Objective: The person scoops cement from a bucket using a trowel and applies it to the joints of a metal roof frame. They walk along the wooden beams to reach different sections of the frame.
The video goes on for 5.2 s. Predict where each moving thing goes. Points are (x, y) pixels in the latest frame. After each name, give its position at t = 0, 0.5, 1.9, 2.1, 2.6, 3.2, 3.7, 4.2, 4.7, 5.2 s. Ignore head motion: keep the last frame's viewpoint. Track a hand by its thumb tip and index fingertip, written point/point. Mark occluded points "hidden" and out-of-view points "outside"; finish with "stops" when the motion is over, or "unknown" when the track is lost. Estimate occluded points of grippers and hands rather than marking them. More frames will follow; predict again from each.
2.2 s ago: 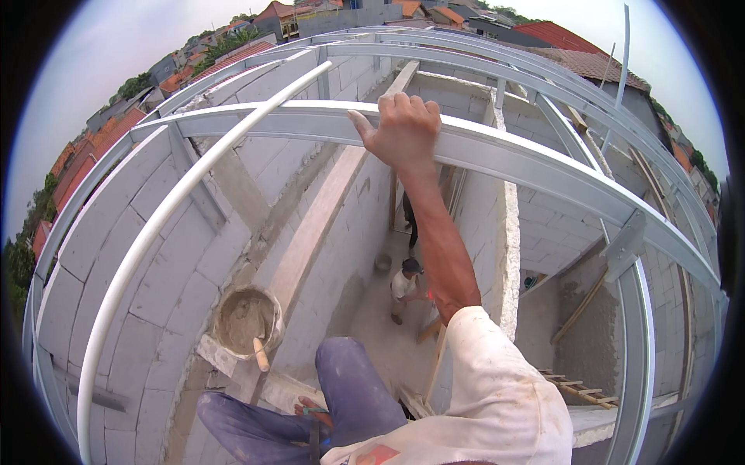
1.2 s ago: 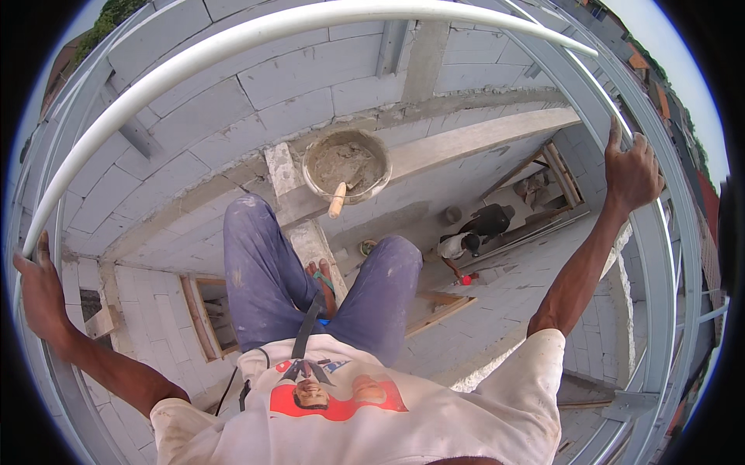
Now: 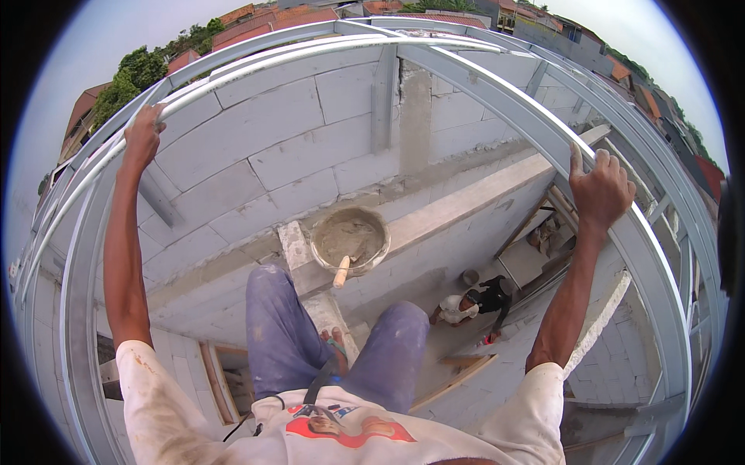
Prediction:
long white PVC pipe: (192, 95) (208, 79) (235, 84) (271, 84) (327, 91) outside outside outside (493, 15) (488, 37)
left hand: (159, 125)/(163, 107) (176, 106)/(178, 86) (141, 134)/(135, 132) (140, 145)/(131, 144) (150, 178)/(144, 166) (219, 37)/(199, 47) outside/(267, 17) outside (476, 18)/(464, 21) (472, 40)/(467, 37)
right hand: (576, 148)/(598, 162) (575, 146)/(598, 161) (579, 161)/(603, 167) (556, 170)/(589, 185) (533, 183)/(557, 187) (545, 190)/(567, 191) (541, 193)/(560, 191) (547, 214)/(561, 212) (547, 215)/(564, 220) (551, 220)/(571, 221)

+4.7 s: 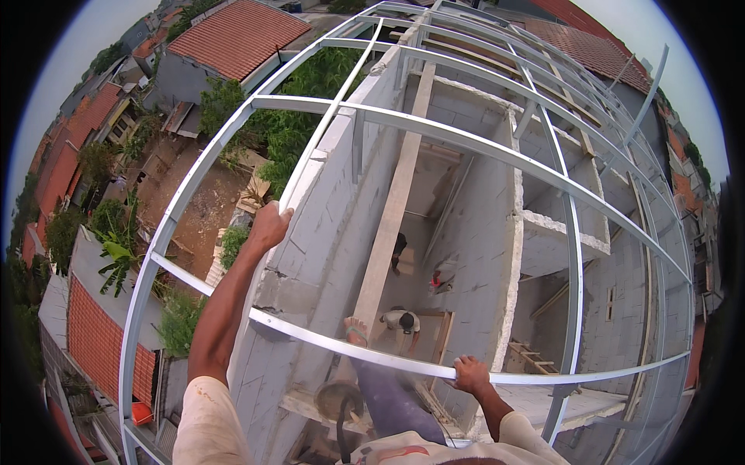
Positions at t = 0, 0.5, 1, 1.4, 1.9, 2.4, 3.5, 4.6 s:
long white PVC pipe: (300, 169) (300, 164) (298, 187) (288, 202) hidden hidden (321, 129) (321, 129)
cement bucket: (340, 402) (340, 402) (340, 402) (340, 402) (337, 403) (354, 401) (284, 422) (293, 306)
trowel with wooden handle: hidden hidden hidden hidden (356, 416) (380, 420) (267, 439) (214, 286)
left hand: (292, 210)/(279, 213) (290, 193)/(280, 186) (288, 220)/(282, 207) (282, 236)/(269, 223) (341, 413)/(337, 415) (347, 425)/(356, 425) (255, 430)/(260, 443) (272, 281)/(277, 305)
right hand: (448, 379)/(458, 367) (451, 381)/(463, 369) (459, 375)/(469, 364) (457, 372)/(466, 360) (465, 372)/(472, 354) (485, 366)/(490, 341) (449, 376)/(459, 361) (429, 383)/(442, 364)

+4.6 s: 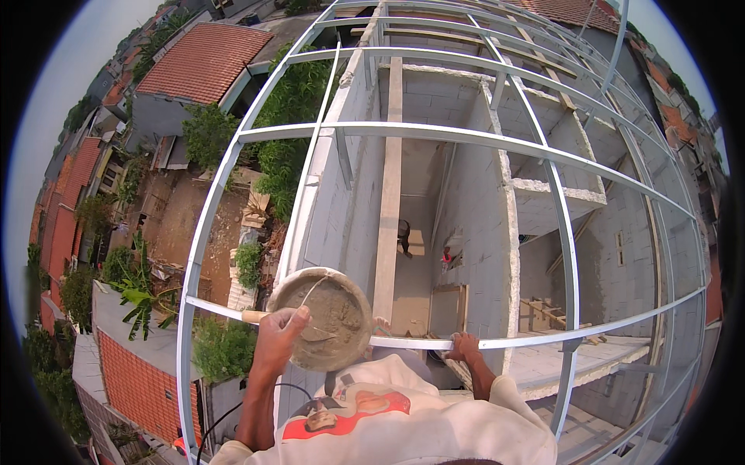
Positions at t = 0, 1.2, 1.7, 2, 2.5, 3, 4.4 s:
cement bucket: (320, 319) (402, 319) (391, 349) (377, 364) (370, 359) (349, 346) (409, 220)
trowel with wooden handle: (256, 316) (434, 285) (424, 319) (406, 333) (397, 332) (361, 318) (429, 195)
left hand: (303, 308)/(309, 322) (340, 345)/(334, 333) (329, 334)/(332, 325) (327, 332)/(331, 330) (332, 334)/(335, 331) (337, 333)/(338, 329) (335, 355)/(335, 344)
right hand: (445, 357)/(454, 339) (405, 341)/(420, 342) (396, 372)/(411, 378) (386, 390)/(401, 395) (373, 389)/(386, 392) (358, 370)/(374, 376) (418, 209)/(426, 215)

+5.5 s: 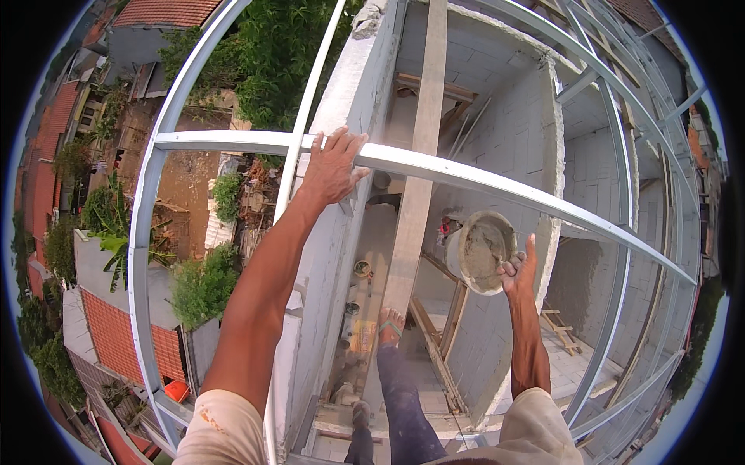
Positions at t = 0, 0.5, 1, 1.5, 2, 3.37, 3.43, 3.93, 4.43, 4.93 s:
cement bucket: (483, 251) (498, 221) (497, 212) (499, 212) (502, 210) (516, 268) (528, 278) (636, 302) (663, 199) (567, 120)
trowel with wooden handle: (503, 265) (518, 225) (513, 227) hidden hidden (532, 294) (544, 305) (643, 343) (695, 256) (606, 140)
left hand: (367, 169)/(364, 135) (371, 181)/(362, 144) (368, 186)/(362, 149) (367, 190)/(362, 156) (368, 189)/(362, 153) (360, 181)/(355, 162) (360, 181)/(356, 161) (359, 183)/(358, 163) (365, 181)/(364, 164) (360, 185)/(360, 172)
right hand: (535, 235)/(523, 258) (551, 196)/(533, 205) (541, 200)/(530, 206) (543, 206)/(529, 209) (542, 204)/(529, 208) (566, 281)/(548, 297) (576, 290)/(560, 307) (690, 312)/(674, 334) unknown

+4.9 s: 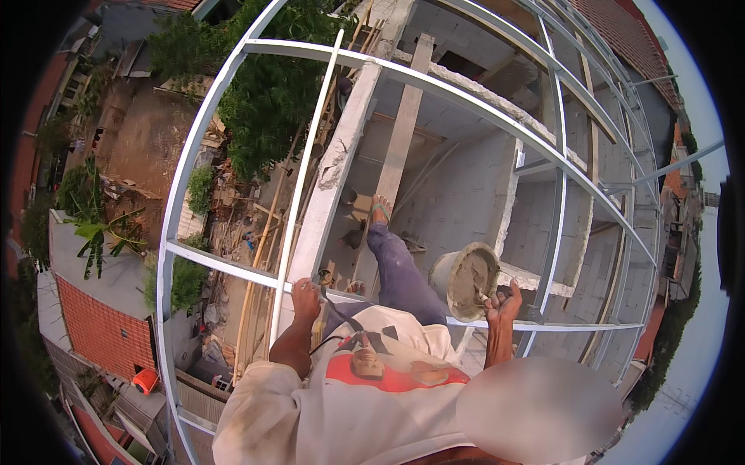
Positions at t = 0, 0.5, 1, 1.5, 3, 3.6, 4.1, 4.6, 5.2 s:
cement bucket: (466, 280) (451, 222) (439, 198) (438, 177) (453, 126) (456, 124) (454, 128) (454, 133) (494, 166)
trowel with wooden handle: (490, 300) (474, 231) (473, 206) (467, 183) (472, 133) (470, 132) (465, 138) (465, 144) (505, 186)
left hand: (318, 298)/(318, 289) (316, 310)/(314, 297) (350, 123)/(346, 110) (340, 62)/(347, 56) (339, 66)/(344, 62) (337, 69)/(343, 64) (336, 72)/(342, 65) (334, 76)/(337, 71) (337, 78)/(337, 77)
right hand: (514, 278)/(508, 291) (485, 220)/(485, 238) (462, 198)/(461, 210) (457, 179)/(455, 187) (487, 115)/(476, 130) (485, 114)/(475, 129) (481, 119)/(471, 130) (482, 131)/(469, 145) (527, 175)/(525, 181)

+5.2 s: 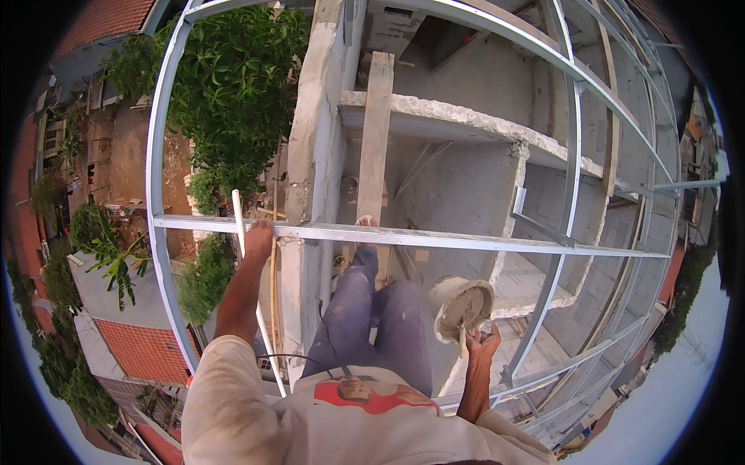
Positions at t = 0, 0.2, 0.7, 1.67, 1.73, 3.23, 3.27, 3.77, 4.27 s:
cement bucket: (461, 309) (494, 328) (528, 296) (456, 149) (455, 144) outside stops
trowel with wooden handle: (463, 342) (491, 364) (531, 328) (493, 159) (493, 155) outside stops
left hand: (268, 230)/(268, 222) (267, 231)/(267, 225) (274, 226)/(275, 223) (279, 122)/(278, 111) (288, 85)/(283, 72) (287, 5)/outside (286, 6)/outside (287, 11)/outside (292, 9)/outside
right hand: (496, 322)/(488, 336) (521, 344)/(522, 356) (563, 319)/(565, 336) (478, 161)/(484, 160) (476, 158)/(483, 156) outside outside outside outside

